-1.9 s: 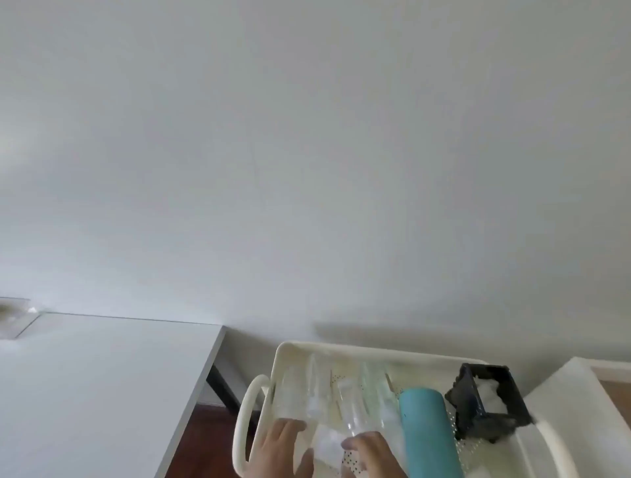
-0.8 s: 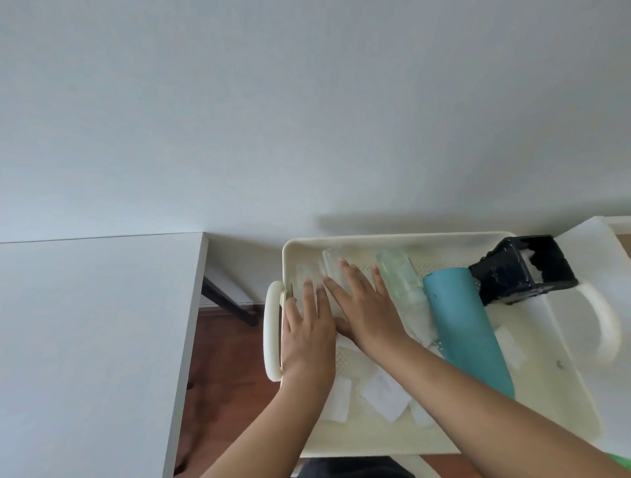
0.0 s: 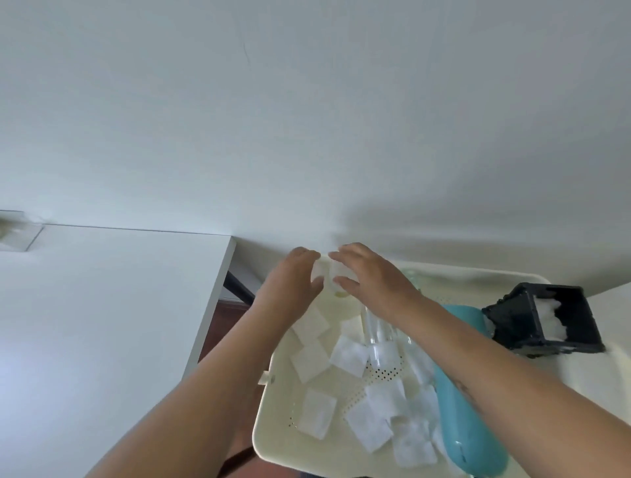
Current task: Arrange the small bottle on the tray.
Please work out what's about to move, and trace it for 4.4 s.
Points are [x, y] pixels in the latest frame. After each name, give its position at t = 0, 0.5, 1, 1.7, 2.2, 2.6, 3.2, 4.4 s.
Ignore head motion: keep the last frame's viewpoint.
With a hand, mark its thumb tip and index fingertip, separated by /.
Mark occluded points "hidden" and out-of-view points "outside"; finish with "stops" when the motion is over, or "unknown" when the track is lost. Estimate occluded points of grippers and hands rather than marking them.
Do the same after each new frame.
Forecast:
small clear bottle with white cap: [317, 271] [312, 274] [311, 277] [315, 282] [320, 287] stops
small clear bottle with white cap: [381, 337] [381, 337] [381, 337] [381, 337] [381, 337] [381, 337] [383, 331] [382, 289]
small greenish bottle with white cap: [410, 331] [410, 331] [410, 331] [410, 331] [410, 331] [410, 331] [423, 317] [417, 295]
left hand: [319, 274]/[317, 254] [314, 278]/[314, 248] [310, 278]/[312, 246] [342, 297]/[340, 269] [368, 378]/[393, 352] [345, 377]/[389, 349] [372, 359]/[383, 330] [376, 283]/[387, 253]
right hand: [336, 275]/[330, 251] [342, 282]/[339, 252] [348, 285]/[337, 252] [397, 302]/[393, 269] [410, 346]/[403, 315] [419, 363]/[406, 338] [410, 343]/[410, 321] [414, 295]/[406, 260]

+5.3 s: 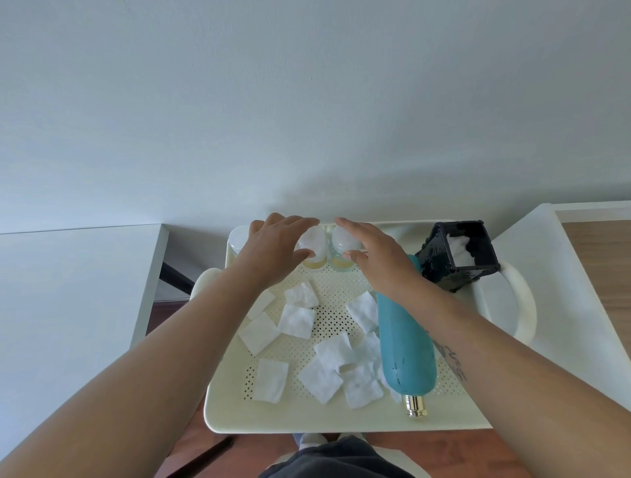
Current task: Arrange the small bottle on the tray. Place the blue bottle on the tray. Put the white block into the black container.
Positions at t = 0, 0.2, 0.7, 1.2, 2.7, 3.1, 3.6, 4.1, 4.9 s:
blue bottle with gold cap: [406, 333] [406, 333] [406, 333] [406, 333] [414, 283] [401, 252] [390, 236] stops
left hand: [314, 247]/[317, 215] [314, 247]/[317, 215] [288, 264]/[286, 257] [313, 310]/[312, 302] [356, 264]/[361, 219] [354, 259]/[363, 218] [353, 254]/[359, 215] [354, 253]/[359, 214] [296, 308]/[289, 290]
right hand: [348, 250]/[339, 216] [348, 250]/[340, 216] [341, 283]/[340, 276] [346, 313]/[343, 311] [409, 312]/[423, 271] [405, 257]/[414, 222] [381, 229]/[391, 170] [376, 235]/[419, 174] [328, 302]/[330, 289]

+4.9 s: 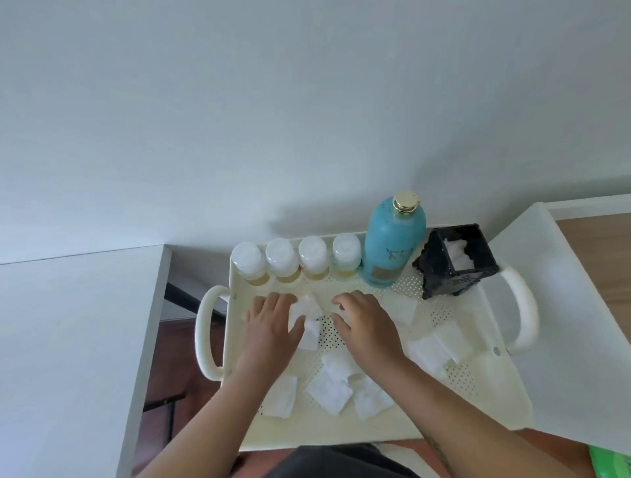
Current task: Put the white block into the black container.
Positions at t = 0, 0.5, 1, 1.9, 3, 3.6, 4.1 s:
white square cotton pad: [308, 305] [309, 305] [318, 298] [472, 250] [466, 259] [472, 258] [477, 257]
white square cotton pad: [309, 334] [306, 334] [295, 317] [372, 303] [431, 300] [431, 287] [404, 293]
left hand: [301, 320]/[293, 303] [295, 327]/[290, 310] [292, 321]/[287, 322] [366, 312]/[362, 320] [424, 309]/[416, 314] [425, 296]/[419, 302] [340, 314]/[333, 316]
right hand: [333, 312]/[333, 299] [309, 306]/[318, 303] [328, 305]/[330, 303] [481, 229]/[475, 231] [463, 257]/[450, 268] [464, 252]/[465, 262] [409, 284]/[408, 287]

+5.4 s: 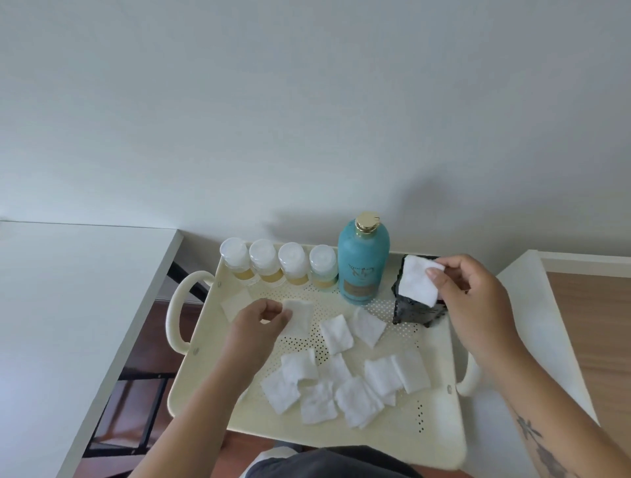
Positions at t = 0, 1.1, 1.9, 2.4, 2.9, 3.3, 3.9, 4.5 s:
white square cotton pad: [296, 318] [357, 313] [357, 300] [351, 304] [384, 299] [433, 278] [423, 280] [428, 277]
white square cotton pad: [237, 305] [237, 305] [237, 305] [249, 301] [263, 308] [324, 319] [343, 321] [364, 313]
left hand: [288, 309]/[286, 312] [346, 303]/[347, 307] [321, 293]/[319, 294] [238, 307]/[241, 298] [261, 305]/[255, 312] [324, 312]/[314, 323] [340, 314]/[334, 325] [358, 308]/[355, 315]
right hand: [432, 269]/[431, 268] [415, 278]/[423, 305] [366, 297]/[367, 302] [362, 301]/[363, 306] [396, 297]/[395, 300] [444, 271]/[446, 275] [428, 286]/[429, 295] [403, 291]/[409, 295]

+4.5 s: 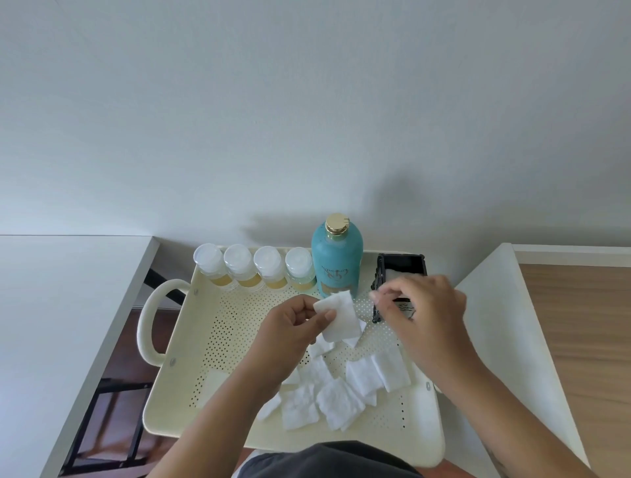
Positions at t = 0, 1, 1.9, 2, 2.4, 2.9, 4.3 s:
white square cotton pad: [337, 315] [398, 280] [397, 284] [398, 284] [401, 283] hidden hidden
white square cotton pad: hidden [320, 335] [315, 330] [319, 324] [345, 322] [408, 272] [395, 281]
white square cotton pad: [355, 333] [355, 333] [355, 333] [355, 333] [350, 329] [344, 326] [338, 323]
left hand: [332, 311]/[329, 318] [318, 326]/[312, 313] [312, 324]/[306, 319] [312, 321]/[308, 316] [340, 320]/[339, 313] [337, 326]/[337, 305] [328, 319]/[326, 321]
right hand: [375, 292]/[382, 296] [409, 275]/[410, 282] [377, 283]/[393, 302] [382, 283]/[395, 290] [350, 322]/[351, 306] [417, 273]/[418, 284] [388, 280]/[394, 296]

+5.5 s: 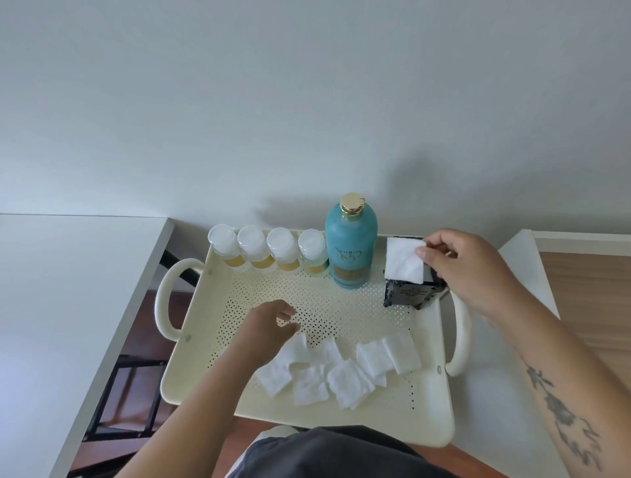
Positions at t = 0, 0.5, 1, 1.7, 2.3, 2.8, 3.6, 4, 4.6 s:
white square cotton pad: [405, 259] [420, 263] [415, 264] [412, 264] hidden hidden hidden hidden hidden
white square cotton pad: [293, 349] [299, 350] [297, 338] [328, 294] [399, 261] [414, 259] [409, 268] [403, 270] hidden
white square cotton pad: [273, 376] [273, 376] [273, 376] [273, 376] [273, 376] [273, 376] [281, 339] [320, 303] [416, 258]
left hand: [297, 323]/[294, 313] [296, 339]/[293, 331] [287, 319]/[292, 316] [314, 283]/[316, 283] [316, 287]/[313, 281] [267, 355]/[263, 340] [272, 328]/[266, 331] [309, 307]/[304, 308] [253, 331]/[247, 333]
right hand: [418, 247]/[417, 252] [432, 252]/[433, 257] [433, 255]/[431, 249] [408, 254]/[415, 263] [408, 253]/[410, 259] [419, 253]/[428, 239] [394, 269]/[409, 282] [334, 305]/[339, 292] [422, 248]/[429, 261]

